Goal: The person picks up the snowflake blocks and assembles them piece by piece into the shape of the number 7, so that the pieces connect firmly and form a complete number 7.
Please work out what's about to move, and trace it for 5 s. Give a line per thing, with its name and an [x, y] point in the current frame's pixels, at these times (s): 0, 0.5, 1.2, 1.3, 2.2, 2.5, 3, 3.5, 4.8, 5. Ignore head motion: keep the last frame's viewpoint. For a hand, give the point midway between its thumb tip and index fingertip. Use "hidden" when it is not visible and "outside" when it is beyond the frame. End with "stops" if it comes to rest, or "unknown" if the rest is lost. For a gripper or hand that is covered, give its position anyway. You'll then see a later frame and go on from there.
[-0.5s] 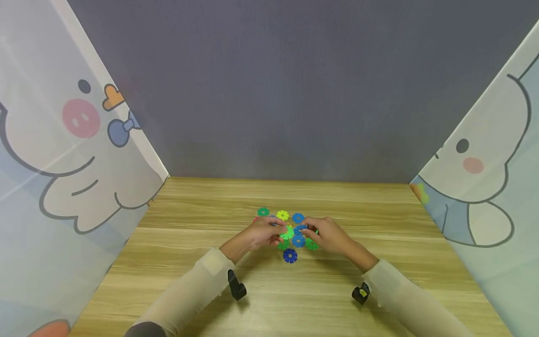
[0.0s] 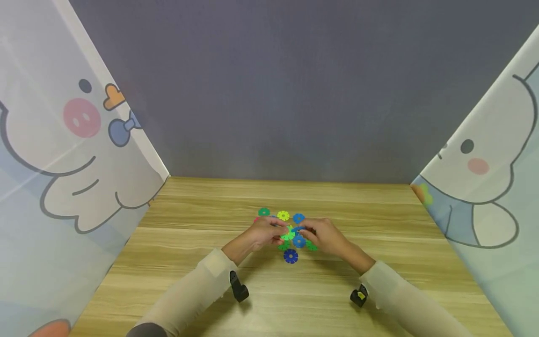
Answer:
light green snowflake block: [312, 246] [312, 246] [312, 246] [312, 246] [311, 243] [311, 244] [311, 242] [316, 232] [305, 229] [304, 229]
right hand: [299, 237] [298, 238] [308, 235] [310, 237] [310, 247] [312, 248] [310, 248] [312, 242] [304, 231] [303, 231]

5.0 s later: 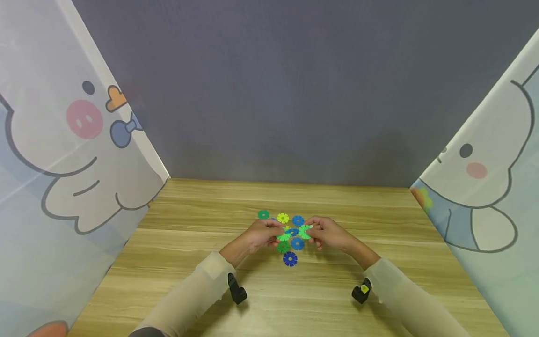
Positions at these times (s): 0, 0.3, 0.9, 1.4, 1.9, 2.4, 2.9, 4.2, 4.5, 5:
blue snowflake block: [293, 232] [294, 233] [295, 234] [295, 234] [292, 234] [288, 233] [283, 231] [275, 232] stops
light green snowflake block: [305, 231] [305, 233] [304, 235] [303, 236] [301, 235] [298, 235] [291, 232] [283, 233] stops
dark blue snowflake block: [290, 258] [290, 258] [290, 258] [290, 258] [290, 258] [290, 258] [290, 258] [290, 259] [295, 253] [298, 237]
left hand: [284, 234] [285, 234] [288, 234] [287, 234] [291, 236] [300, 241] [292, 238] [283, 239] stops
right hand: [304, 233] [303, 234] [302, 235] [302, 237] [301, 237] [299, 236] [297, 237] [292, 264] [296, 259] [299, 243]

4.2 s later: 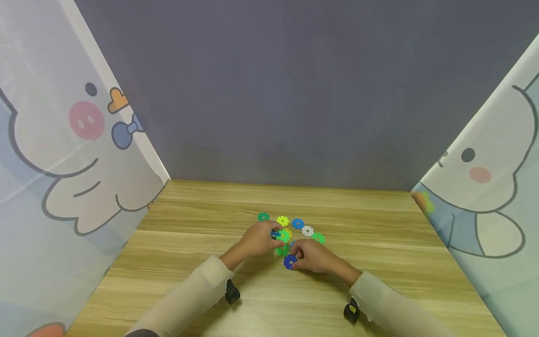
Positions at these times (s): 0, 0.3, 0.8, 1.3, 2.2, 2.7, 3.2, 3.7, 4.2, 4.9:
dark blue snowflake block: [291, 262] [295, 255] [298, 239] [298, 236] [297, 232] [296, 233] [294, 233] stops
right hand: [292, 267] [296, 261] [300, 246] [299, 243] [299, 240] [299, 240] [301, 244] [297, 249] [296, 249] [303, 249]

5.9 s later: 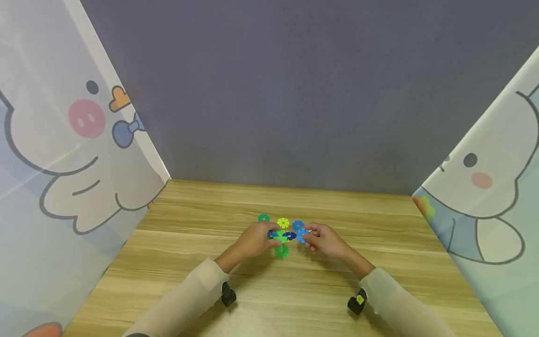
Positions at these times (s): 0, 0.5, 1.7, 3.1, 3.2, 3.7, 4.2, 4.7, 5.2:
light green snowflake block: hidden hidden hidden [276, 274] [274, 273] [264, 271] [266, 273] stops
blue snowflake block: [273, 235] [275, 234] hidden [279, 263] [277, 263] [265, 260] [267, 263] stops
light green snowflake block: [280, 237] [284, 237] [289, 235] [281, 252] [278, 251] [266, 250] [267, 251] stops
dark blue snowflake block: [290, 236] [292, 235] [295, 230] [284, 241] [281, 240] [266, 239] [268, 240] stops
blue snowflake block: [303, 236] [302, 235] [301, 228] [286, 235] [283, 234] [270, 230] stops
left hand: [280, 241] [283, 241] [287, 236] [283, 238] [280, 237] [265, 236] [266, 238] stops
right hand: [302, 238] [301, 237] [304, 229] [293, 233] [295, 234] [296, 246] [284, 253] [282, 255] [291, 256]

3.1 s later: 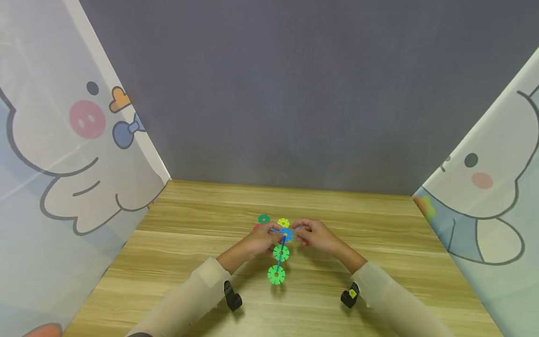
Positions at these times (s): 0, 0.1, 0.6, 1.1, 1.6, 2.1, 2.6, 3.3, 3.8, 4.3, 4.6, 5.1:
light green snowflake block: [276, 274] [274, 273] [265, 272] [266, 273] [267, 274] [269, 274] [269, 274] [272, 275] [274, 273] [277, 270] stops
blue snowflake block: [279, 263] [277, 263] [265, 261] [267, 263] [268, 264] [270, 264] [271, 264] [274, 265] [276, 263] [279, 260] [276, 259] [274, 259]
light green snowflake block: [281, 253] [279, 252] [266, 250] [268, 252] [269, 252] [270, 253] [272, 253] [275, 253] [276, 252] stops
dark blue snowflake block: [284, 242] [281, 241] [266, 239] [269, 240] [270, 241] [271, 242] [272, 242] [276, 242] [278, 241] [280, 239] [278, 237] [275, 238]
blue snowflake block: [286, 235] [283, 234] [270, 231] [271, 232] [272, 233] [274, 232] [274, 233] [277, 235] [280, 234] [281, 233] [279, 231] [277, 232]
green snowflake block: [283, 252] [283, 252] [283, 252] [283, 252] [284, 252] [290, 252] [293, 242] [291, 235] [291, 234] [289, 233] stops
left hand: [283, 238] [280, 238] [265, 237] [266, 238] [268, 240] [269, 240] [271, 239] [274, 239] [277, 238] [279, 236] [276, 233] [274, 235]
right hand: [293, 234] [295, 234] [296, 247] [284, 253] [283, 256] [291, 256] [293, 248] [290, 243] [288, 242] [286, 241] [287, 239] [305, 237]

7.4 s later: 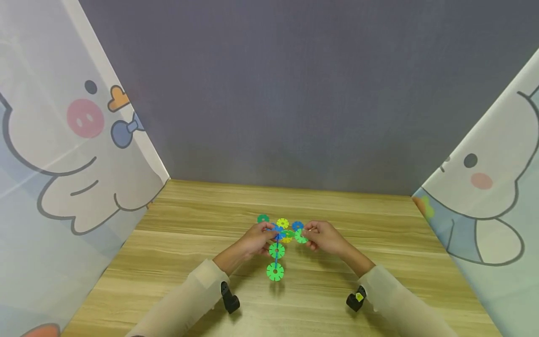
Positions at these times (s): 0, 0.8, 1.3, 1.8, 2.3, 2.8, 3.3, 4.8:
light green snowflake block: [275, 271] [278, 274] [280, 272] [276, 271] [273, 274] [268, 278] [262, 277] [258, 278]
blue snowflake block: [276, 261] [279, 264] [281, 262] [277, 260] [275, 264] [271, 266] [264, 265] [260, 267]
light green snowflake block: [277, 250] [279, 252] [281, 251] [277, 248] [278, 254] [274, 258] [267, 257] [263, 259]
green snowflake block: [289, 234] [290, 235] [291, 233] [289, 232] [288, 233] [285, 237] [278, 237] [273, 237]
light green snowflake block: [301, 236] [299, 237] [299, 236] [297, 233] [295, 237] [291, 240] [285, 238] [281, 240]
left hand: [277, 236] [278, 238] [280, 236] [277, 231] [291, 236] [294, 245] [286, 243] [282, 245]
right hand: [302, 238] [300, 238] [300, 237] [298, 235] [296, 239] [292, 242] [297, 236] [311, 239]

